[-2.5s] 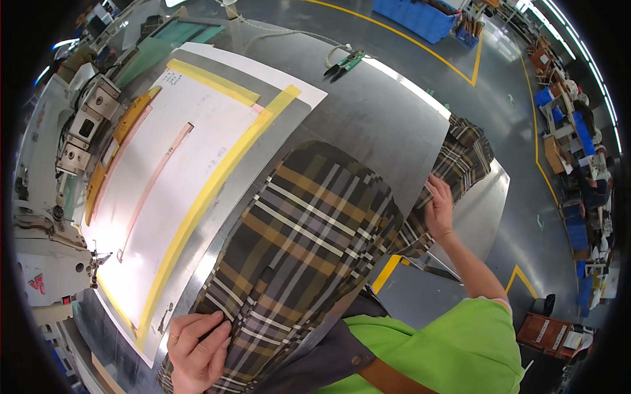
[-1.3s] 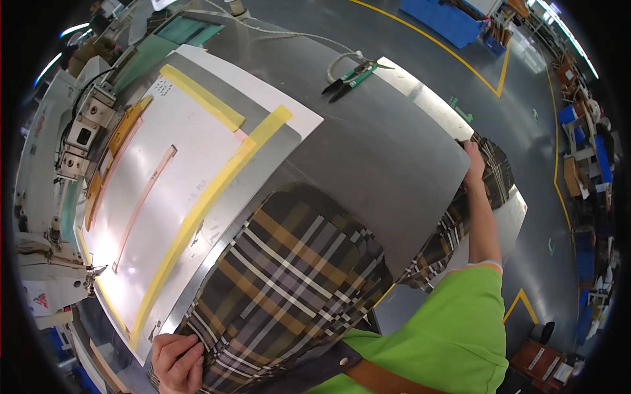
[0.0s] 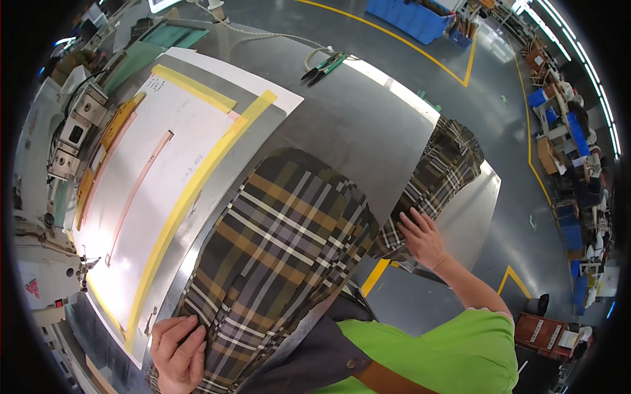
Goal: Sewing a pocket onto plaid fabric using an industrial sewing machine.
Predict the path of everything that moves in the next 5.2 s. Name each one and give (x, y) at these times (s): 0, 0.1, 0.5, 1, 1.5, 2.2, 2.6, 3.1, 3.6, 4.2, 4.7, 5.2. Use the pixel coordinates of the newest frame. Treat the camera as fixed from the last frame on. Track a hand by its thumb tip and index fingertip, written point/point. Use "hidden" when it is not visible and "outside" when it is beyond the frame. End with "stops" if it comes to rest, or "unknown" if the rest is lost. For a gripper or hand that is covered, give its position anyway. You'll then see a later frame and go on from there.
plaid fabric panel with pocket slit: (268, 261) (268, 261) (268, 261) (268, 261) (251, 304) (250, 302) (247, 291) (172, 217) (172, 198) (174, 195) (157, 204) (158, 205)
left hand: (198, 344)/(200, 332) (199, 343)/(201, 331) (204, 348)/(203, 334) (199, 353)/(196, 339) (212, 352)/(193, 329) (203, 356)/(166, 324) (178, 359)/(172, 356) (127, 289)/(118, 284) (127, 280)/(118, 266) (132, 275)/(121, 262) (134, 275)/(124, 260) (135, 279)/(126, 265)
right hand: (412, 239)/(402, 223) (414, 243)/(402, 227) (444, 161)/(451, 153) (462, 150)/(481, 148) (401, 143)/(392, 111) (281, 172)/(267, 173) (231, 133)/(219, 128) (201, 93)/(195, 90) (221, 77)/(217, 73) (224, 71)/(219, 68) (141, 231)/(129, 240) (143, 227)/(129, 243)

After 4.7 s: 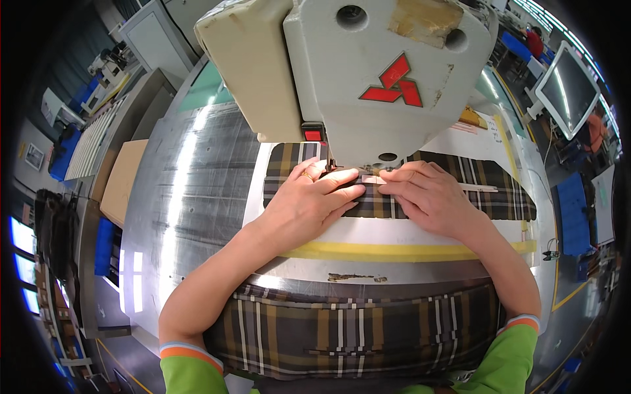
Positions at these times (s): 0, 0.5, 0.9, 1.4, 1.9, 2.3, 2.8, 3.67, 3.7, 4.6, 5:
plaid fabric panel with pocket slit: (406, 184) (406, 187) (405, 184) (404, 182) (407, 183) (409, 178) (400, 178) (298, 180) stops
left hand: (349, 205)/(360, 188) (345, 209)/(358, 193) (343, 207)/(355, 191) (340, 212)/(352, 195) (340, 212)/(351, 200) (336, 207)/(346, 195) (330, 216)/(339, 199) (354, 214)/(361, 195) (353, 213)/(361, 195) (352, 211)/(361, 195) (333, 204)/(348, 190)
right hand: (404, 198)/(392, 189) (407, 197)/(385, 188) (406, 194)/(387, 184) (409, 195)/(389, 185) (409, 194)/(391, 184) (407, 192)/(391, 179) (505, 179)/(505, 156) (414, 182)/(430, 162) (410, 182)/(426, 163) (386, 174)/(386, 170) (365, 177)/(378, 169)

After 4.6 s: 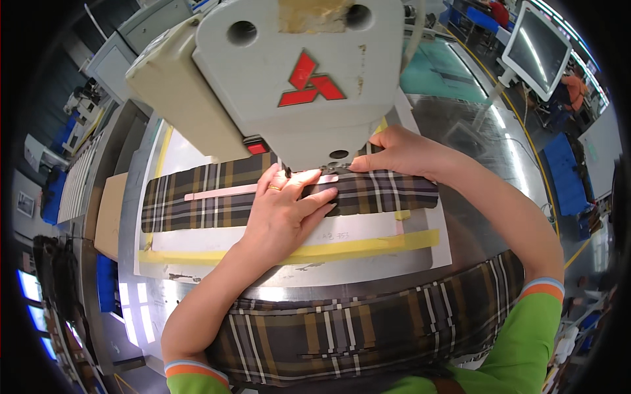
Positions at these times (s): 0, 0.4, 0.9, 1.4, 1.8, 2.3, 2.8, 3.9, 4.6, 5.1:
plaid fabric panel with pocket slit: (271, 192) (279, 192) (301, 161) (309, 158) (261, 181) (268, 191) stops
left hand: (327, 211)/(333, 194) (308, 208)/(319, 191) (297, 182)/(306, 169) (305, 183)/(312, 169) (284, 193)/(295, 179) (317, 210)/(329, 192) (321, 210)/(328, 195) (322, 211)/(329, 187) stops
right hand: (354, 169)/(356, 165) (337, 176)/(350, 165) (286, 151)/(287, 134) (292, 145)/(297, 136) (295, 167)/(304, 153) (341, 180)/(348, 173) (363, 172)/(373, 151) (367, 195)/(353, 185) (370, 194)/(355, 179) (372, 197)/(353, 180)

